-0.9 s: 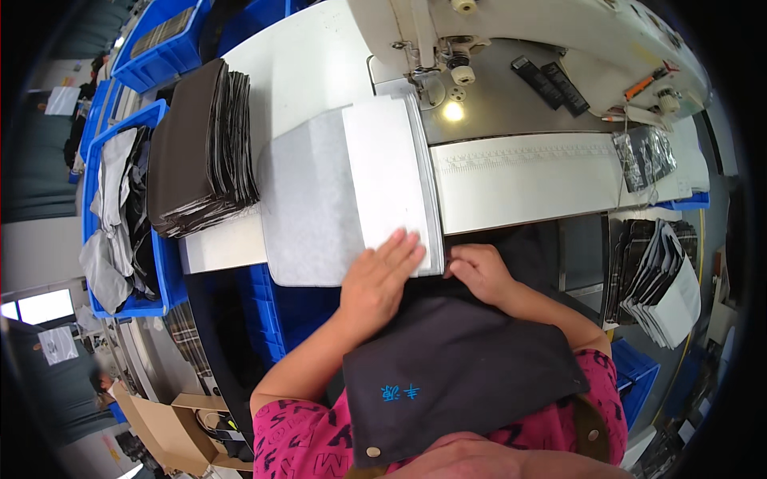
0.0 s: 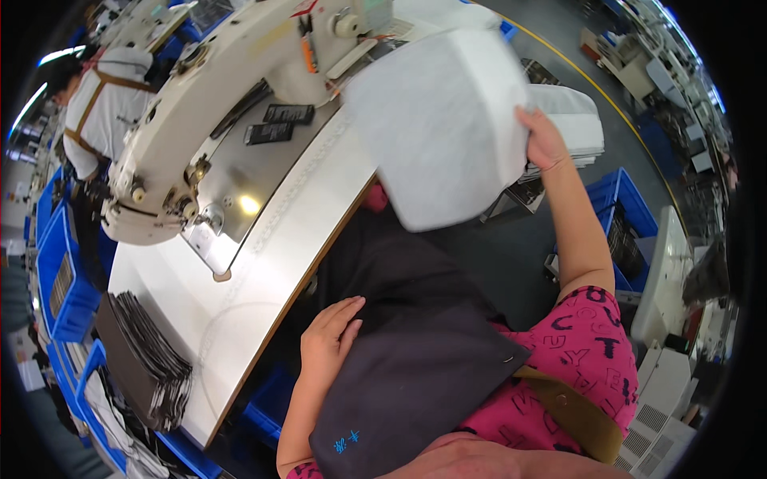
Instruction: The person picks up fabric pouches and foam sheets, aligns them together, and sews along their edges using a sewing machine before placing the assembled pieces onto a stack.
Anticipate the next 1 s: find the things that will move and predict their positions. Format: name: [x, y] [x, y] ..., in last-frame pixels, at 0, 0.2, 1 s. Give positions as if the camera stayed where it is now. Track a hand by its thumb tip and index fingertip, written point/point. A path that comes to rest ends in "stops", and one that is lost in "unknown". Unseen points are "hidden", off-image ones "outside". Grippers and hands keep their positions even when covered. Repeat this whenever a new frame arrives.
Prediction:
gray and white foam-backed fabric pouch: [439, 127] [541, 72] [432, 233]
left hand: [361, 322]/[363, 301] [368, 320]/[369, 298] [252, 317]/[245, 297]
right hand: [514, 108]/[499, 99] [576, 107]/[569, 102] [306, 311]/[295, 379]

